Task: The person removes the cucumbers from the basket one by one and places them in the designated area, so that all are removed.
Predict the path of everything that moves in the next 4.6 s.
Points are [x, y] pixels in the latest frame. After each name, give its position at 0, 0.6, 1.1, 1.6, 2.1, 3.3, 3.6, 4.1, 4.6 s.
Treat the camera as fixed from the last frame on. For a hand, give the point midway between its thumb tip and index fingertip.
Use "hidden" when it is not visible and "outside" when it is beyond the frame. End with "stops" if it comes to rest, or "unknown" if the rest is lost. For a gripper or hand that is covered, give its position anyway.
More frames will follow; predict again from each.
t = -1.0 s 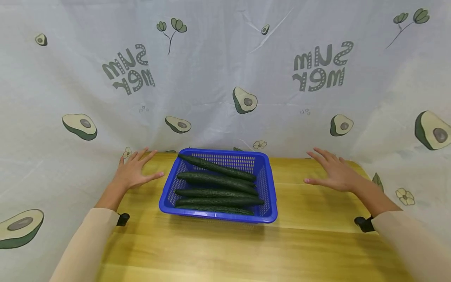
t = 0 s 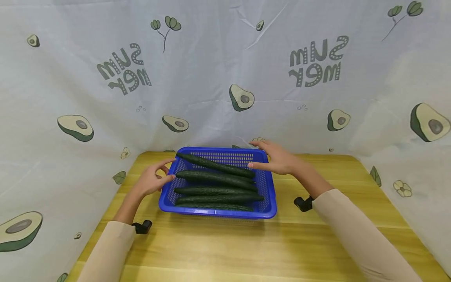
long slender dark green cucumber: [215, 166] [215, 166] [215, 166] [215, 166] [214, 167] [220, 152] [233, 149] [258, 150] [285, 153]
right hand: [257, 154] [232, 155] [226, 161] [226, 167] [225, 169] [230, 153] [243, 149] [269, 151] [294, 154]

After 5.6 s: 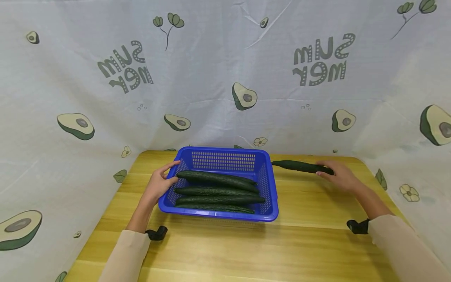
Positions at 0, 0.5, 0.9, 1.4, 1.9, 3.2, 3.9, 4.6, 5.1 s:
long slender dark green cucumber: [314, 168] [316, 177] stops
right hand: [325, 169] [322, 177] [321, 177] [313, 169] [288, 155] [232, 154] [224, 166] [223, 180] [223, 176]

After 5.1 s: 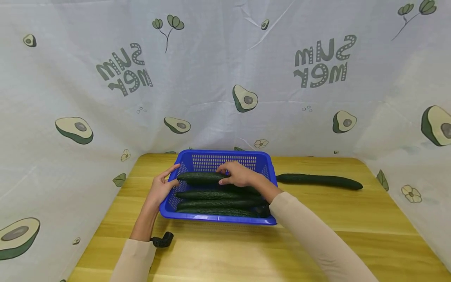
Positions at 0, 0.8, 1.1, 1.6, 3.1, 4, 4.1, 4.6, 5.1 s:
long thick dark green cucumber: [219, 179] [226, 154] [232, 146] [265, 151] [324, 184] [322, 188] stops
right hand: [225, 179] [234, 155] [241, 148] [272, 151] [329, 185] [323, 185] [321, 182] [300, 167] [278, 159]

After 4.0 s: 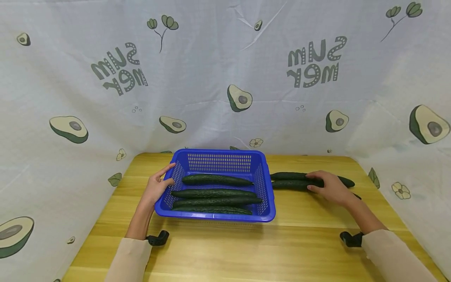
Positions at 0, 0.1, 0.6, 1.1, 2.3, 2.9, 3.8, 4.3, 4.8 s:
shorter dark green cucumber: [217, 179] [217, 179] [217, 179] [217, 179] [217, 179] [217, 179] [217, 181] [217, 175] [220, 166]
right hand: [316, 182] [314, 180] [293, 165] [271, 158] [227, 158] [224, 169] [230, 184] [228, 175] [233, 167]

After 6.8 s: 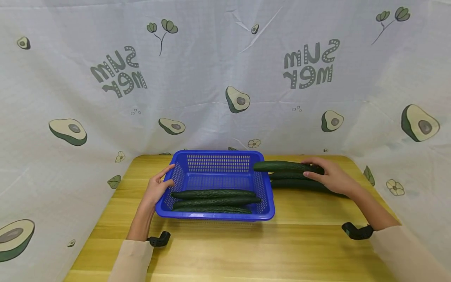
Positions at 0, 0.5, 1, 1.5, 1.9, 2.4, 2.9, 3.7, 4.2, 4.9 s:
shorter dark green cucumber: [292, 167] [309, 175] [310, 189] stops
right hand: [312, 169] [330, 177] [330, 191] [327, 195] [326, 194] [313, 181] [294, 171] [263, 168] [240, 173] [229, 185]

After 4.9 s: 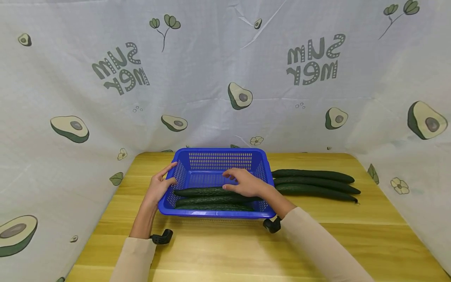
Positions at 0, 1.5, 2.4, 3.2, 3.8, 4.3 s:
curved dark green cucumber: [216, 192] [217, 186] [231, 173] [266, 177] [300, 181] [318, 185]
right hand: [231, 182] [231, 187] [247, 173] [286, 177] [320, 184] [339, 190]

